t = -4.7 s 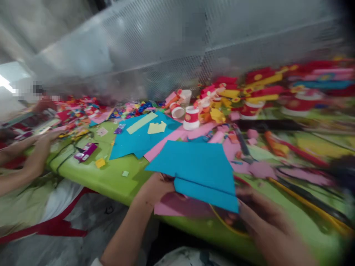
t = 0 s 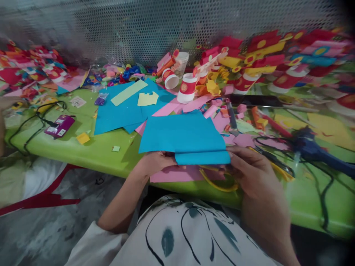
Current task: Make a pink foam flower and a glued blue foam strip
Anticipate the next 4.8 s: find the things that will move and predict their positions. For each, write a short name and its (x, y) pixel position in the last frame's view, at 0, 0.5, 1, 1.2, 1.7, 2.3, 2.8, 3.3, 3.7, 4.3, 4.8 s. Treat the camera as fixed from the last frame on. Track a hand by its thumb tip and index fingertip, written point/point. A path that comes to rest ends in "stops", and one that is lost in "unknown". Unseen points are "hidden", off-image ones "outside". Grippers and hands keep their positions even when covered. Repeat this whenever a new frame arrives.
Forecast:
blue foam sheet with rolled edge: (185, 137) (184, 136) (185, 138) (185, 135) (192, 135) stops

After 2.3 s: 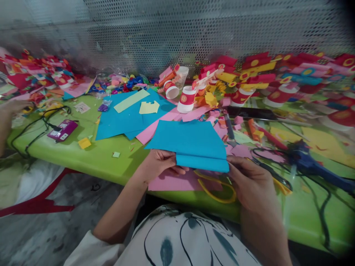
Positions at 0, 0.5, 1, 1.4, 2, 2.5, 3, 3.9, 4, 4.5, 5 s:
left hand: (182, 159)/(186, 162) (184, 159)/(186, 161) (184, 161)/(185, 161) (184, 163)/(186, 161) (183, 157)/(177, 165) (183, 158)/(175, 165) (182, 156)/(184, 160) (185, 162)/(188, 160) (184, 162)/(188, 159) (184, 156)/(186, 157) (178, 157)/(177, 153)
right hand: (221, 161)/(223, 159) (222, 164)/(224, 160) (222, 163)/(224, 159) (222, 163)/(224, 160) (224, 163)/(226, 159) (224, 162)/(226, 159) (226, 162)/(224, 158) (225, 163)/(225, 163) (225, 163)/(226, 163) (223, 163)/(222, 163) (229, 167)/(224, 167)

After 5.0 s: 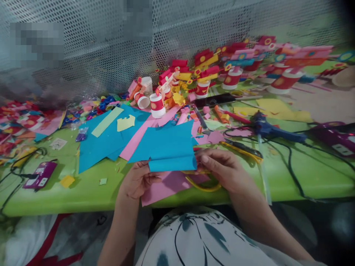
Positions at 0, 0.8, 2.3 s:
blue foam sheet with rolled edge: (168, 147) (169, 148) (154, 147)
right hand: (201, 158)/(198, 160) (201, 165)/(201, 166) (290, 148)/(284, 144)

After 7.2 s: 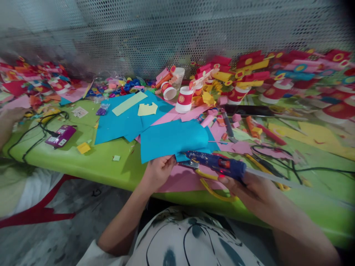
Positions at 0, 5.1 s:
left hand: (175, 157)/(175, 168) (175, 157)/(181, 158)

